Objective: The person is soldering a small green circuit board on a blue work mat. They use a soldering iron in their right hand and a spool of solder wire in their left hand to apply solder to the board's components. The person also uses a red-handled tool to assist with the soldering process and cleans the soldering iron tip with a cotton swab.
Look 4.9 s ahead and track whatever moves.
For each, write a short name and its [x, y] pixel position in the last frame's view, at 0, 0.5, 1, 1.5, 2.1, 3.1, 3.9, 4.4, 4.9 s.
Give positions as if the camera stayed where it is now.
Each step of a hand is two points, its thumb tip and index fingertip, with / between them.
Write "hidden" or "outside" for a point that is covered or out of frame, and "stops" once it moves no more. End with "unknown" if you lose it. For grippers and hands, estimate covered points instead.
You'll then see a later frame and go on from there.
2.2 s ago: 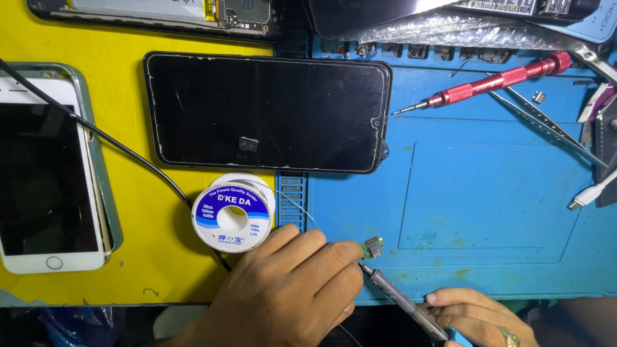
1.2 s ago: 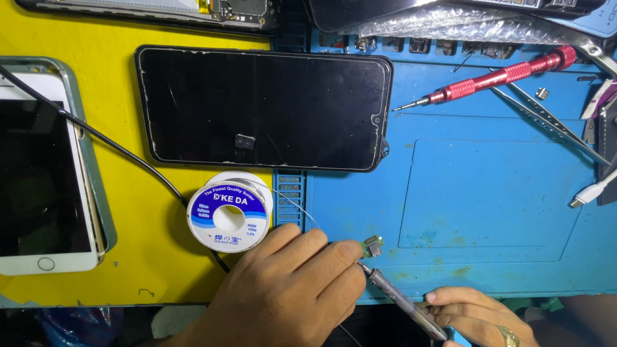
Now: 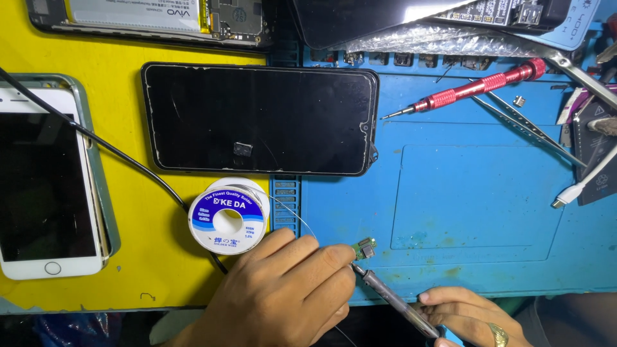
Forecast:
soldering iron with blue handle: [418, 319] [439, 327] outside outside [586, 328] outside [422, 317] [416, 311] [415, 310]
red precision screwdriver: [472, 90] [472, 90] [472, 90] [508, 93] [487, 131] [271, 305] [301, 321] stops
thin solder wire strand: [303, 221] [334, 333] stops
left hand: [346, 272]/[337, 285] [310, 326]/[299, 316] [428, 297]/[397, 314] [490, 111]/[471, 109] [528, 150]/[479, 154] [319, 293]/[300, 284] [353, 303]/[339, 301] [356, 290]/[336, 293] [355, 287]/[336, 289]
right hand: [432, 332]/[423, 321] [458, 344]/[453, 346] outside outside outside/[615, 346] outside [437, 331]/[445, 333] [438, 332]/[442, 328] [439, 332]/[441, 327]

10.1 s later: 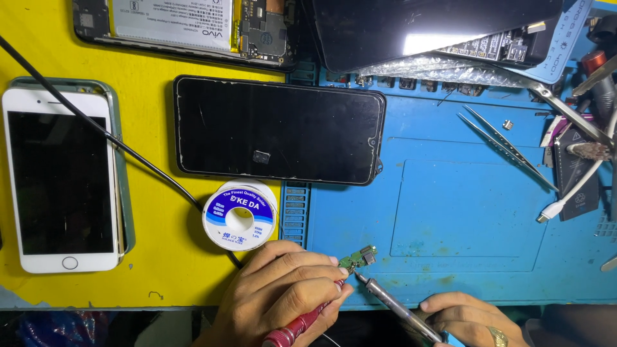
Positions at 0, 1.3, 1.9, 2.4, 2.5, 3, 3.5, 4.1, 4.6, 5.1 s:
soldering iron with blue handle: [410, 319] [414, 321] [415, 321] [415, 320] [419, 320] [422, 322] [469, 307] [427, 332] [318, 310] outside
red precision screwdriver: [306, 320] [304, 323] [306, 327] [306, 327] [306, 328] [308, 331] outside outside outside [215, 329]
left hand: [354, 289]/[337, 291] [352, 293]/[336, 294] [353, 294]/[337, 298] [353, 293]/[337, 297] [353, 293]/[337, 298] [354, 293]/[339, 300] [358, 308]/[342, 314] outside outside [239, 319]/[235, 319]
right hand: [431, 341]/[431, 332] [432, 340]/[430, 333] [431, 332]/[430, 334] [431, 334]/[429, 334] [435, 337]/[433, 336] [439, 340]/[436, 339] [485, 322]/[441, 315] outside/[422, 332] [318, 332]/[303, 317] outside

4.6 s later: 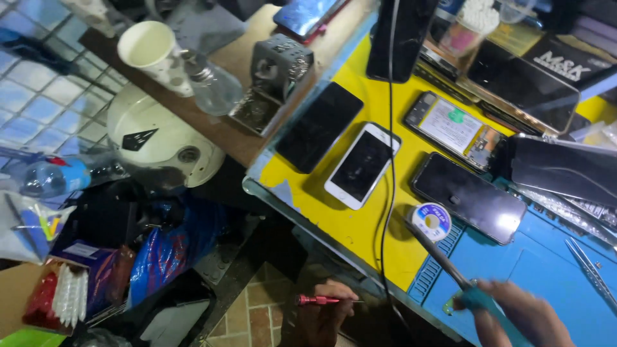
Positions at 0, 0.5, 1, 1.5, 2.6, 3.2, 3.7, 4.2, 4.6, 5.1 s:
soldering iron with blue handle: [469, 288] [283, 133] [355, 184] outside outside stops
red precision screwdriver: [326, 301] [308, 310] [250, 285] [517, 267] [527, 230] [519, 229] [515, 232] stops
left hand: [347, 303]/[347, 297] [340, 309]/[339, 306] [285, 277]/[287, 274] [484, 302]/[488, 285] [485, 291]/[487, 279] [484, 291]/[484, 277] stops
right hand: [469, 298]/[448, 295] [258, 130]/[253, 122] [335, 179]/[340, 158] outside outside outside outside outside outside outside

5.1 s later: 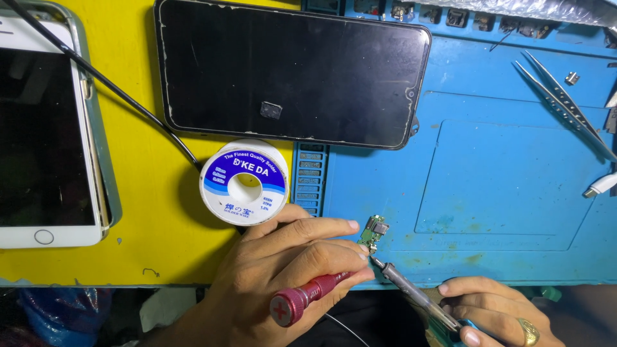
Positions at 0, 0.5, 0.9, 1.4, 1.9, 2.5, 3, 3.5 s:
soldering iron with blue handle: [440, 314] [440, 313] [441, 314] [450, 318] [475, 305] [522, 314] outside [442, 293]
red precision screwdriver: [319, 287] [322, 288] [323, 291] [327, 295] [361, 302] hidden outside hidden
left hand: [369, 270]/[357, 264] [369, 270]/[357, 264] [369, 269]/[357, 263] [370, 274]/[359, 264] [376, 275]/[364, 265] [420, 304]/[415, 302] [517, 136]/[517, 138] outside
right hand: [463, 325]/[455, 323] [462, 327]/[453, 322] [464, 327]/[452, 323] [476, 331]/[465, 331] [503, 321]/[473, 302] [543, 320]/[494, 302] outside [416, 319]/[408, 294]

